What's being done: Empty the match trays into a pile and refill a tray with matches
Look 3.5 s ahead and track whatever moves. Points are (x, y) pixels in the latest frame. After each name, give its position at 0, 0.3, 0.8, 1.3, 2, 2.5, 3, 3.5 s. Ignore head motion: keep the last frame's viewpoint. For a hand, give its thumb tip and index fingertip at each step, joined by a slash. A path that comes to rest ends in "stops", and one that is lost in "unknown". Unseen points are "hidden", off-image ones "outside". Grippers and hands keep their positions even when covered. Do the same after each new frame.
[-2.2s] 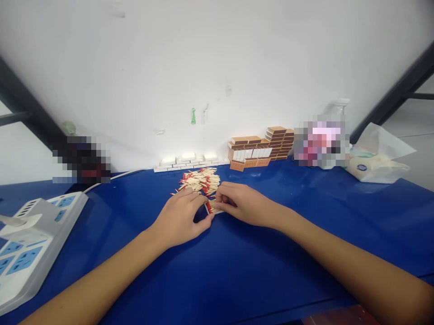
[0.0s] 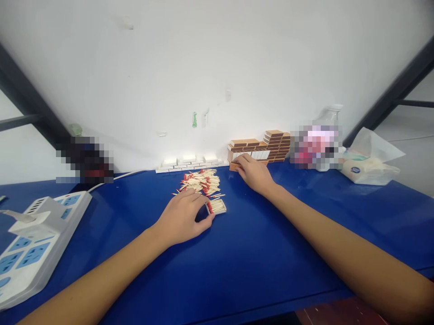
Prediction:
brown matchbox sleeve: (235, 167) (239, 164) (242, 164) stops
right hand: (239, 167)/(234, 164) (241, 166)/(237, 164) (244, 166)/(240, 161) (245, 167)/(244, 166) stops

